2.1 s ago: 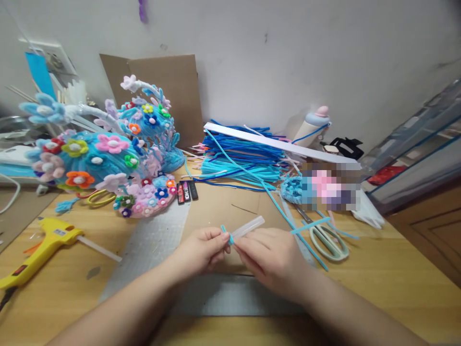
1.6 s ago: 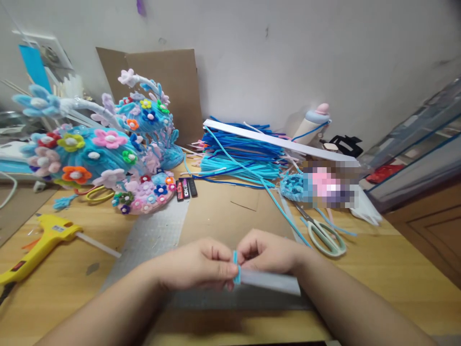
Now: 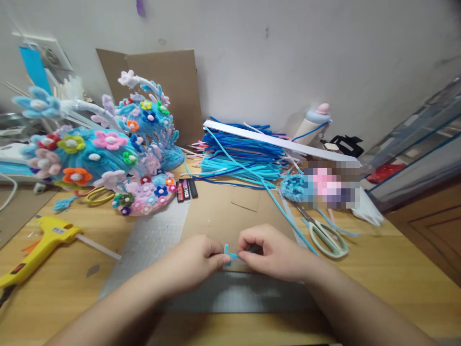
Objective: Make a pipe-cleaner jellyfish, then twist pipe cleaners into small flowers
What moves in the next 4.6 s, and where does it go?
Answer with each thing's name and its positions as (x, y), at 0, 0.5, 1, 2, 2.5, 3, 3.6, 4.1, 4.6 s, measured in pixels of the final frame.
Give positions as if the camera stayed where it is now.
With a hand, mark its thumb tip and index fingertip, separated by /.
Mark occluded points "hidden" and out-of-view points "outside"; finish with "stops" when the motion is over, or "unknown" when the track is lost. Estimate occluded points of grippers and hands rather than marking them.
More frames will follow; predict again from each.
light blue pipe cleaner: (231, 255) (230, 231) (233, 288) (234, 240) (234, 254) (232, 259) (235, 240) (230, 244) (228, 241)
pair of translucent glue sticks: (238, 249) (232, 229) (241, 298) (230, 244) (224, 269) (222, 275) (218, 267) (213, 269) (215, 271)
left hand: (231, 258)/(213, 273) (231, 228)/(226, 248) (237, 287)/(217, 304) (232, 236)/(229, 256) (237, 257)/(223, 277) (235, 262)/(224, 302) (235, 234)/(230, 252) (232, 225)/(227, 246) (231, 226)/(224, 250)
right hand: (241, 257)/(243, 265) (242, 244)/(237, 248) (233, 270)/(244, 277) (243, 242)/(240, 250) (242, 253)/(235, 252) (233, 263)/(234, 271) (229, 243)/(238, 257) (233, 253)/(225, 236) (230, 246)/(229, 246)

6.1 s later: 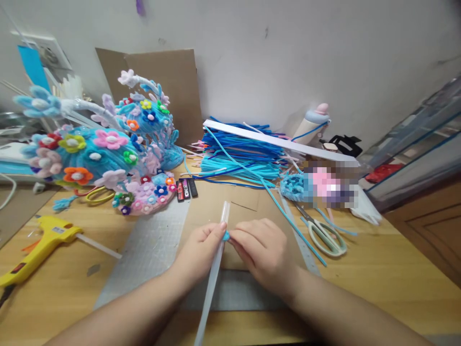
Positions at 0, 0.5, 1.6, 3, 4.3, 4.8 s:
light blue pipe cleaner: (226, 236) (228, 238) (240, 248) (238, 242) (252, 226) (285, 183)
pair of translucent glue sticks: (214, 269) (216, 267) (218, 268) (214, 270) (241, 234) (230, 233)
left hand: (228, 222)/(222, 247) (226, 226)/(222, 246) (228, 226)/(226, 250) (232, 225)/(224, 249) (242, 237)/(241, 256) (235, 234)/(233, 254)
right hand: (234, 241)/(229, 237) (230, 247)/(234, 256) (238, 226)/(235, 243) (238, 246)/(229, 242) (235, 227)/(239, 232) (271, 188)/(281, 196)

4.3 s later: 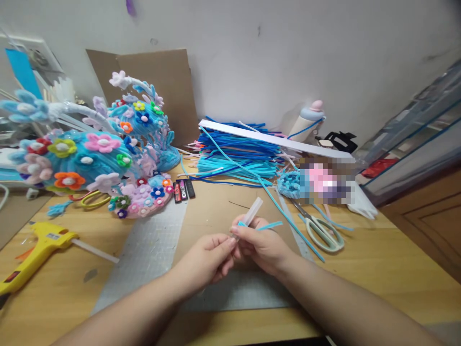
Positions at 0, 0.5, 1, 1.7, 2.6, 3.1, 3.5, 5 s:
light blue pipe cleaner: (249, 226) (280, 181) (305, 173) (333, 163) (229, 209) (227, 215) (225, 224) (233, 233)
pair of translucent glue sticks: (238, 234) (227, 234) (215, 218) (223, 222) (225, 216) (227, 212) stops
left hand: (239, 237)/(238, 256) (232, 234)/(230, 254) (207, 230)/(211, 219) (219, 237)/(226, 219) (219, 222)/(222, 212) (223, 217)/(221, 215) (222, 221)/(220, 214) (236, 236)/(237, 224)
right hand: (231, 227)/(236, 232) (267, 187)/(277, 195) (260, 197)/(258, 199) (328, 167)/(324, 165) (247, 206)/(241, 207) (242, 216)/(234, 212) (246, 218)/(239, 237) (236, 231)/(239, 232)

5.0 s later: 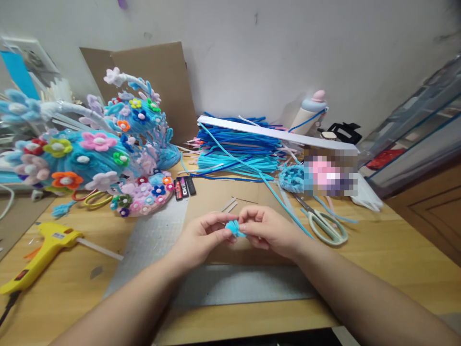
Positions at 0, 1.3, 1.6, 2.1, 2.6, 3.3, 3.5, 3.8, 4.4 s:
light blue pipe cleaner: (234, 229) (236, 230) (236, 229) (232, 225) (237, 233) (234, 230) (230, 222) (230, 219) (230, 224)
left hand: (237, 232)/(238, 220) (236, 231)/(234, 228) (237, 232)/(233, 229) (235, 231)/(235, 220) (234, 237)/(237, 230) (237, 233)/(229, 228) (231, 222)/(227, 229) (232, 224)/(226, 224) (233, 224)/(227, 224)
right hand: (237, 227)/(240, 227) (237, 220)/(240, 228) (237, 217)/(242, 224) (240, 217)/(240, 219) (237, 222)/(242, 228) (235, 218)/(238, 227) (235, 219)/(239, 224) (235, 217)/(241, 223) (229, 221)/(233, 226)

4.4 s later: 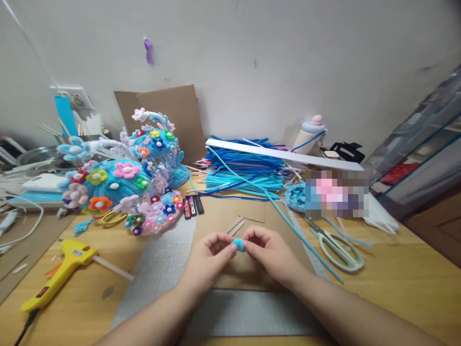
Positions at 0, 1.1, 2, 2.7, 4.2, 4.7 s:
light blue pipe cleaner: (239, 245) (239, 245) (233, 243) (234, 252) (235, 244) (236, 257)
left hand: (242, 245)/(236, 244) (242, 248)/(236, 246) (247, 254)/(240, 250) (247, 258)/(240, 257) (242, 249)/(235, 250) (242, 261)/(245, 259)
right hand: (238, 242)/(242, 246) (240, 241)/(244, 245) (238, 253)/(245, 266) (249, 252)/(257, 261) (252, 238)/(263, 249) (242, 253)/(242, 260)

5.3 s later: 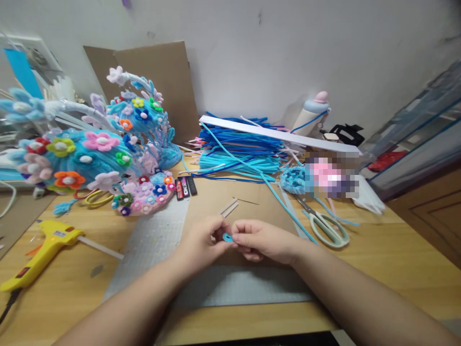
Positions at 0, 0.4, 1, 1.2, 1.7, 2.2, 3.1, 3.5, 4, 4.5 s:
light blue pipe cleaner: (228, 237) (226, 236) (231, 236) (231, 237) (231, 248) (230, 237) (228, 232) (233, 242) (229, 233) (228, 227)
left hand: (234, 243)/(228, 240) (235, 245)/(231, 237) (228, 238)/(235, 237) (227, 240)/(235, 238) (233, 249)/(230, 251) (229, 241)/(236, 236) (232, 240)/(236, 232) (236, 239)/(228, 247) (232, 237)/(237, 237) (237, 231)/(229, 230)
right hand: (232, 237)/(239, 243) (229, 237)/(238, 244) (236, 235)/(239, 243) (235, 237)/(239, 241) (235, 250)/(242, 260) (237, 236)/(242, 237) (234, 234)/(240, 236) (235, 245)/(243, 256) (233, 232)/(241, 233) (237, 237)/(239, 245)

